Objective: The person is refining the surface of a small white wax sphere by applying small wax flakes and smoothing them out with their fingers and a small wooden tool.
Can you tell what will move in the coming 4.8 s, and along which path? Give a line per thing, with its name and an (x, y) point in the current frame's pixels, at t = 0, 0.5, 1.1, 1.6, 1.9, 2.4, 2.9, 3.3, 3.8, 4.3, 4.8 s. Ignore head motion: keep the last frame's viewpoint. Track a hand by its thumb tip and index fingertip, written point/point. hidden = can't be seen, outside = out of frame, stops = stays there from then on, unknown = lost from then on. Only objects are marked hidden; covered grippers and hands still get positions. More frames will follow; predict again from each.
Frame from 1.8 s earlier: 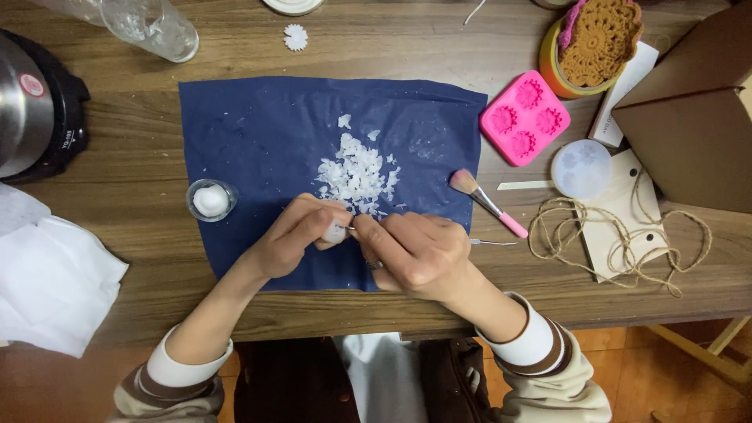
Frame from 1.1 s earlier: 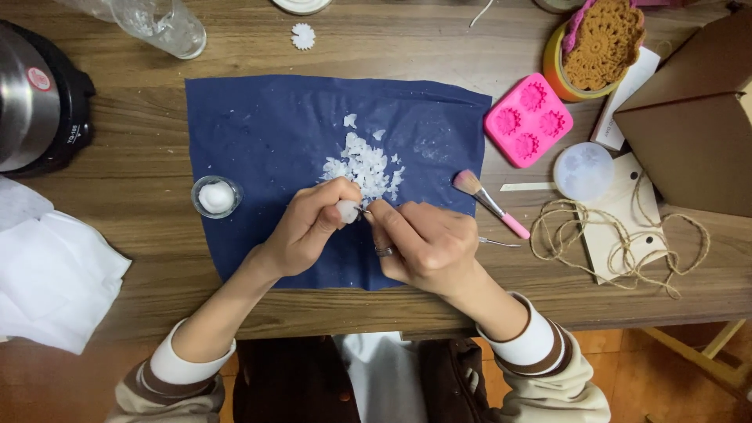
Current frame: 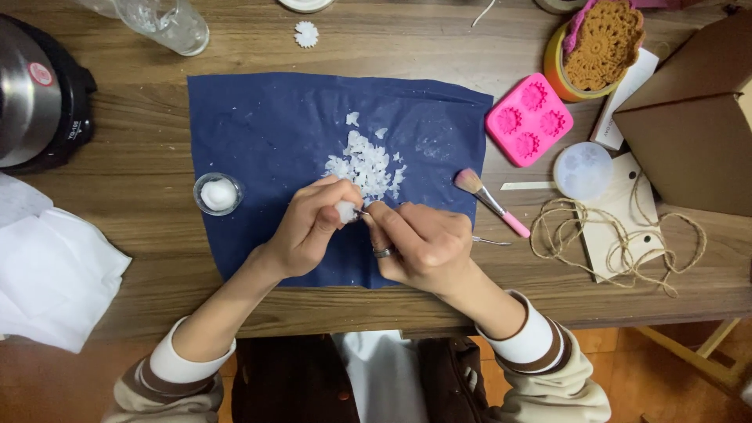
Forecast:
left hand: (329, 209)/(365, 213) (339, 194)/(331, 243) (343, 218)/(370, 207) (335, 225)/(360, 221) (334, 216)/(370, 214) (335, 208)/(360, 236) (343, 219)/(362, 213) (336, 199)/(337, 237) (339, 196)/(366, 217) (340, 202)/(373, 216) (339, 203)/(361, 245)
right hand: (381, 220)/(373, 219) (378, 225)/(371, 226) (380, 218)/(374, 215) (378, 224)/(373, 221) (376, 225)/(371, 224) (374, 227)/(369, 225) (380, 216)/(374, 214) (375, 223)/(372, 221) (377, 212)/(372, 213) (376, 215)/(371, 216) (369, 235)/(369, 237)

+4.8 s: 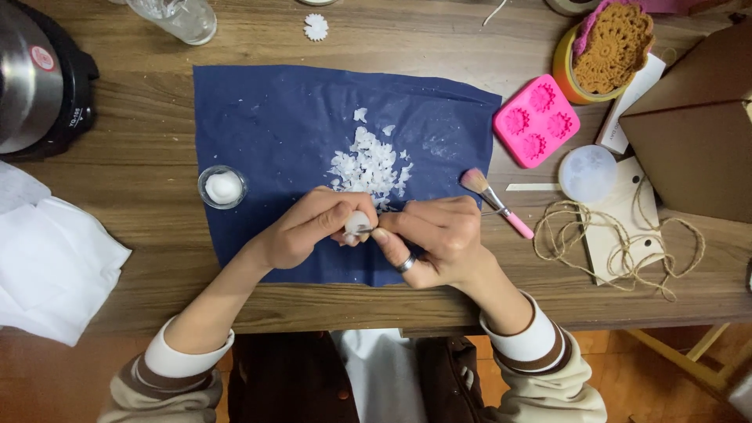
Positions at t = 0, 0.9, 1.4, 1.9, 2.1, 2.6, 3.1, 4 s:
small white wax ball: (357, 223) (372, 204) (371, 205) (374, 210) (359, 204) (359, 193) (367, 200) (370, 210)
thin metal carving tool: (432, 220) (450, 219) (448, 219) (441, 217) (461, 213) (453, 200) (461, 211) (462, 210)
left hand: (348, 200)/(368, 243) (367, 203)/(393, 193) (373, 210)/(393, 191) (371, 214)/(394, 198) (359, 209)/(383, 193) (361, 205)/(376, 179) (377, 214)/(382, 186) (375, 216)/(390, 200)
right hand: (378, 233)/(376, 235) (399, 216)/(380, 203) (402, 213)/(379, 207) (398, 209)/(394, 206) (418, 201)/(414, 199) (413, 201)/(410, 197) (407, 199)/(401, 203) (393, 214)/(391, 215)

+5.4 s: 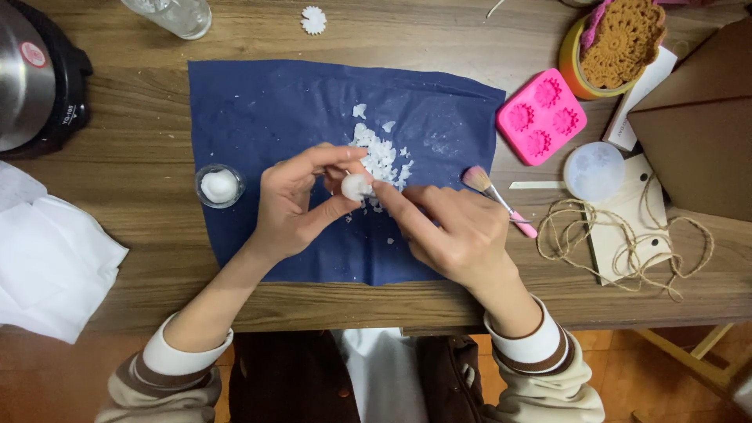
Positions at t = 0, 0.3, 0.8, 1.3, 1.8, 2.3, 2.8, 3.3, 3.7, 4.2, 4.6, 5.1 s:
small white wax ball: (356, 187) (358, 196) (357, 206) (356, 217) (330, 186) (364, 186) (367, 196) stops
thin metal carving tool: (449, 210) (459, 215) (458, 225) (445, 223) (469, 206) (464, 213) (467, 218) (471, 219) (462, 219) (466, 220) (457, 214) (456, 212)
left hand: (369, 201)/(366, 155) (372, 205)/(375, 178) (364, 207)/(378, 194) (348, 215)/(376, 210) (317, 178)/(354, 183) (360, 188)/(378, 167) (381, 203)/(382, 177) (371, 191)/(379, 179) (376, 196)/(382, 180) (371, 201)/(383, 185) (376, 197)/(385, 180) (380, 201)/(373, 175)
right hand: (410, 205)/(381, 190) (412, 209)/(385, 187) (415, 225)/(394, 211) (391, 223)/(384, 219) (387, 200)/(426, 207) (400, 193)/(401, 193) (405, 195)/(400, 193) (404, 192)/(402, 192) (405, 192)/(401, 197) (415, 200)/(394, 200) (393, 199)/(390, 200) (393, 194)/(385, 199)

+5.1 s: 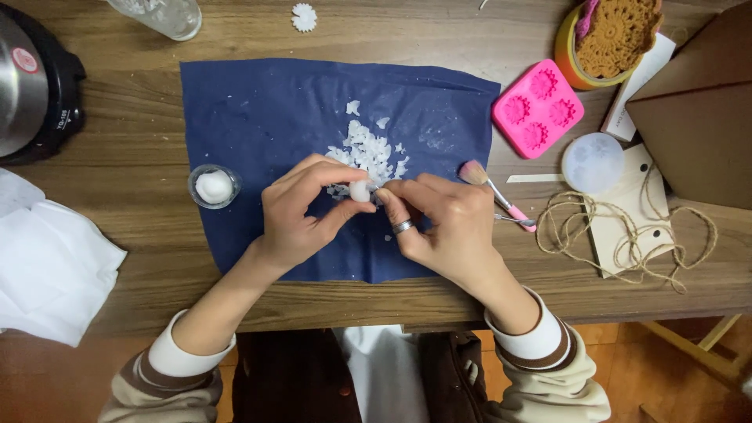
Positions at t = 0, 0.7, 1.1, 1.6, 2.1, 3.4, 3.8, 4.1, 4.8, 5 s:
small white wax ball: (360, 190) (357, 190) (356, 192) (346, 212) (346, 200) (356, 188) (356, 193) (352, 197) (348, 214) (341, 221)
thin metal carving tool: (449, 208) (450, 203) (446, 204) (438, 212) (435, 211) (449, 206) (448, 207) (449, 206) (445, 218) (440, 221)
left hand: (373, 198)/(365, 172) (362, 188)/(376, 186) (354, 183)/(368, 201) (349, 181)/(331, 225) (344, 185)/(349, 212) (360, 197)/(368, 173) (366, 207)/(362, 179) (365, 205)/(359, 191) (341, 189)/(353, 224) (338, 191)/(347, 229)
right hand: (385, 191)/(377, 196) (380, 188)/(379, 202) (380, 192)/(378, 201) (366, 209)/(371, 215) (371, 205)/(374, 216) (390, 192)/(389, 197) (384, 196)/(389, 203) (384, 194)/(388, 201) (377, 213)/(381, 216) (380, 222)/(387, 228)

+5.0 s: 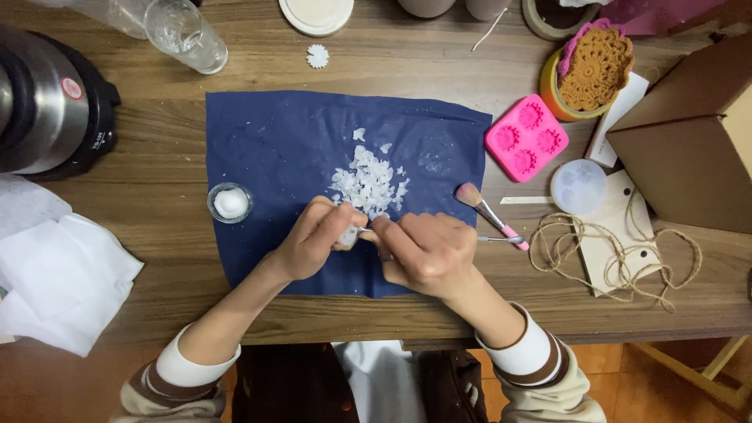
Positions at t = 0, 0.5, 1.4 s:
small white wax ball: (348, 236) (346, 206) (364, 205)
thin metal carving tool: (439, 236) (449, 218) (445, 218)
left hand: (345, 208)/(353, 244) (359, 211)/(354, 204) (370, 208)/(381, 195)
right hand: (385, 236)/(391, 242) (387, 207)/(387, 207) (384, 208)/(388, 208)

